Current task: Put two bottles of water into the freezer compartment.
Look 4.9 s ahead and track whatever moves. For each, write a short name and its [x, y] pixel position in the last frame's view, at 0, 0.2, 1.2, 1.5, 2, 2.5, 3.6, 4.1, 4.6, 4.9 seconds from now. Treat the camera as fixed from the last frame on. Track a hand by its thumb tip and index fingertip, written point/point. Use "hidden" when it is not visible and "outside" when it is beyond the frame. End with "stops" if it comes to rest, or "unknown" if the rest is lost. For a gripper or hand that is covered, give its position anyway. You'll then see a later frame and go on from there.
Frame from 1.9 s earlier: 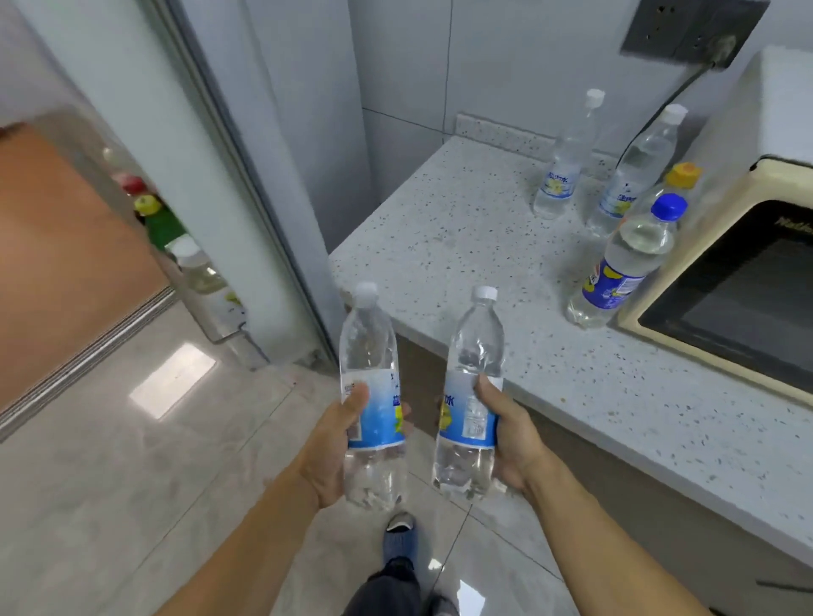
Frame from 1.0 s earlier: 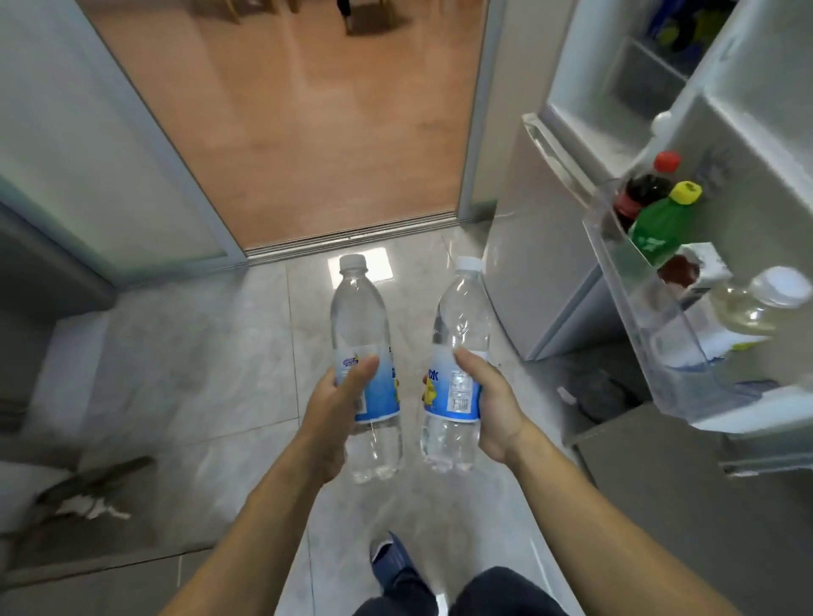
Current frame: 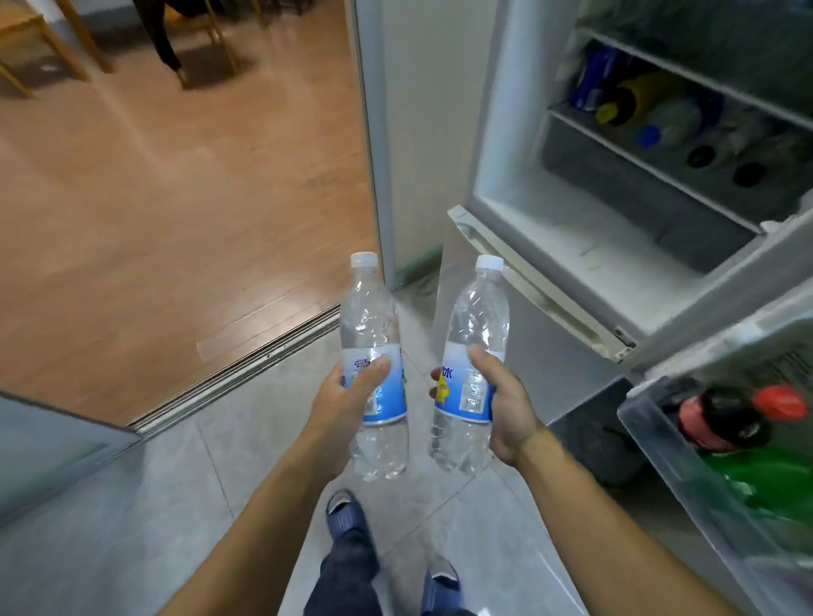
clear water bottle with blue label: [373, 373] [395, 293] outside outside outside outside hidden hidden hidden hidden
clear water bottle with blue label: [471, 371] [481, 309] outside outside outside outside hidden hidden hidden hidden
left hand: [386, 362]/[387, 365] [409, 280]/[413, 290] outside outside outside outside [593, 291]/[607, 284] [419, 426]/[431, 419] [481, 507]/[482, 500] outside
right hand: [466, 352]/[443, 363] [477, 287]/[456, 302] outside outside [701, 8]/[743, 5] [696, 4]/outside [624, 451]/[637, 455] outside outside outside

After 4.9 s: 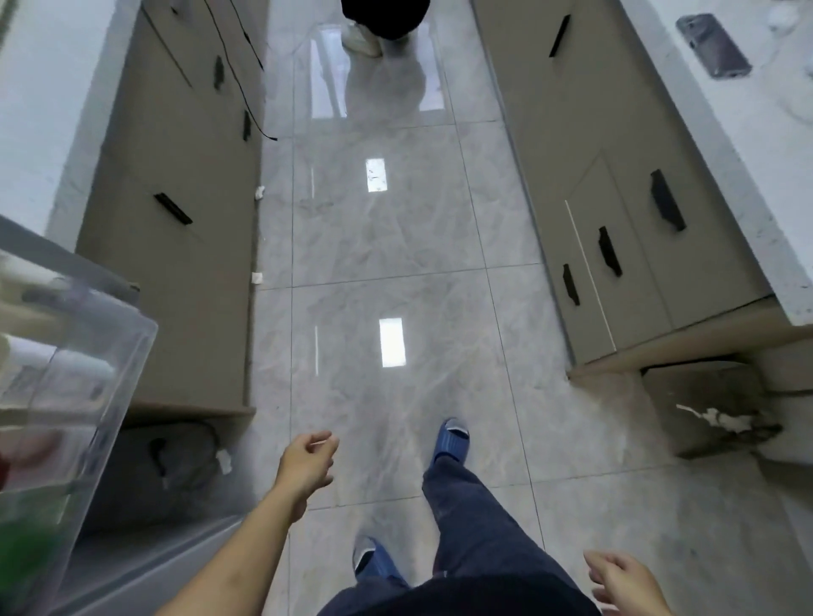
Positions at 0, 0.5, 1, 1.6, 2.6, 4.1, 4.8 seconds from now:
left hand: [333, 438]/[328, 437] [314, 399]/[311, 406] [262, 274]/[266, 277] [211, 229]/[215, 230] outside outside outside
right hand: [580, 555]/[587, 569] [507, 273]/[512, 278] [409, 177]/[415, 181] [277, 121]/[283, 117] outside outside outside

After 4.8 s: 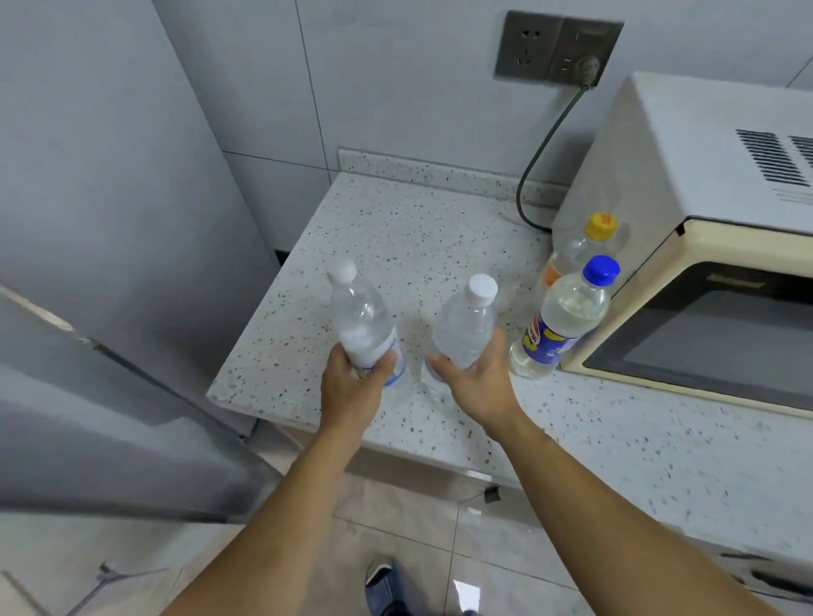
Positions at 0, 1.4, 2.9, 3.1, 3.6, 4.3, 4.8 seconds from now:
clear water bottle with pale blue-white label: [365, 328] outside outside outside outside outside outside
clear water bottle with pale blue-white label: [460, 333] outside outside outside outside outside outside
left hand: [395, 350]/[372, 335] outside outside outside outside outside outside
right hand: [428, 353]/[467, 326] outside outside outside outside outside outside

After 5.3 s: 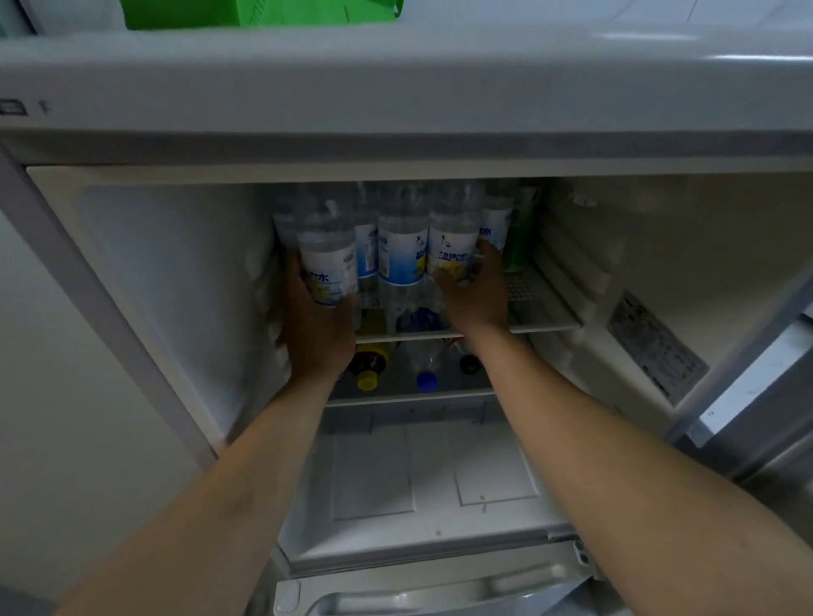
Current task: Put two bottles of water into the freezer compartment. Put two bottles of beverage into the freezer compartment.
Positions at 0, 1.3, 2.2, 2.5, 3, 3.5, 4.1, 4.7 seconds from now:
left hand: [355, 292]/[304, 247] outside outside outside outside outside outside outside
right hand: [436, 270]/[471, 239] outside unknown

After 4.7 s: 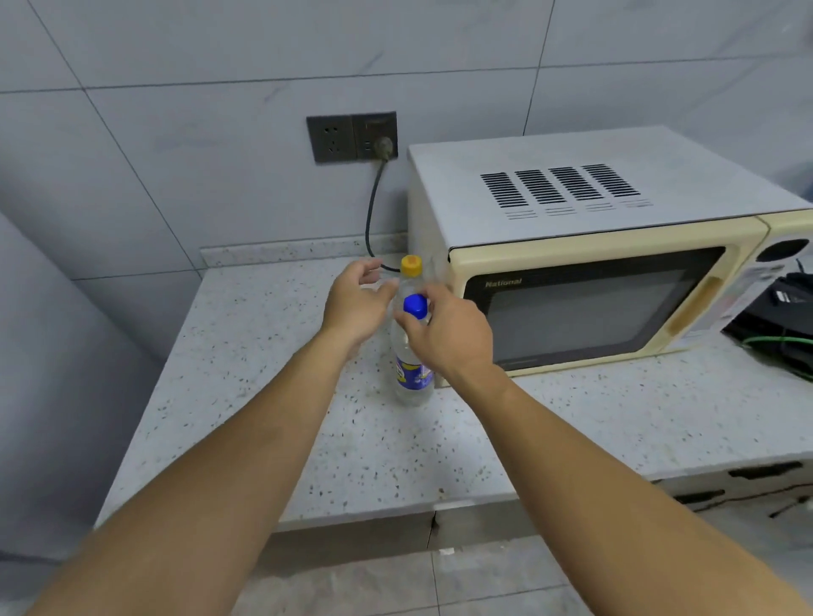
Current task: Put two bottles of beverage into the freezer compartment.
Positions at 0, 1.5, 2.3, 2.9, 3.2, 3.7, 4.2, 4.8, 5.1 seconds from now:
orange-label bottle with yellow cap: [406, 292] [335, 393] [331, 485] outside outside hidden hidden outside outside
Pepsi bottle with blue cap: [413, 356] [448, 399] [448, 442] outside outside outside outside outside outside
left hand: [392, 276]/[379, 256] [369, 407]/[319, 381] [353, 514]/[347, 483] outside unknown
right hand: [396, 308]/[416, 299] [411, 425]/[451, 378] [440, 470]/[443, 449] outside outside unknown

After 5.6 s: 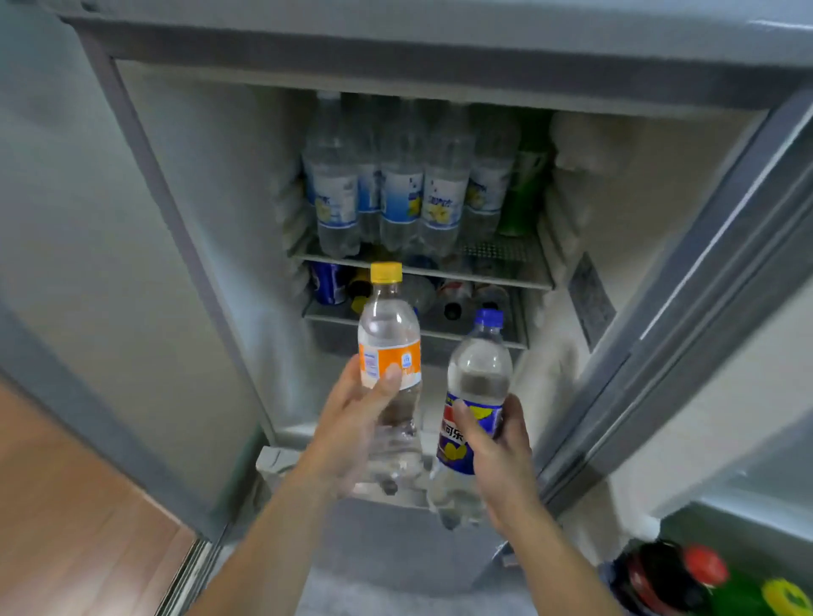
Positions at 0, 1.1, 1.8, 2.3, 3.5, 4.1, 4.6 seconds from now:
orange-label bottle with yellow cap: [390, 378] [475, 191] [434, 195] [477, 198] [481, 193] stops
Pepsi bottle with blue cap: [470, 419] [524, 202] [513, 199] [521, 196] stops
left hand: [402, 371]/[397, 349] [483, 229]/[452, 195] [449, 245]/[427, 218] [486, 247]/[470, 220] [397, 272]/[405, 258] [364, 356]/[361, 331] [397, 568]/[397, 538]
right hand: [453, 407]/[470, 395] [496, 228]/[519, 212] [485, 219]/[522, 201] [493, 212]/[515, 202] [465, 235]/[477, 226] [439, 301]/[439, 297] outside

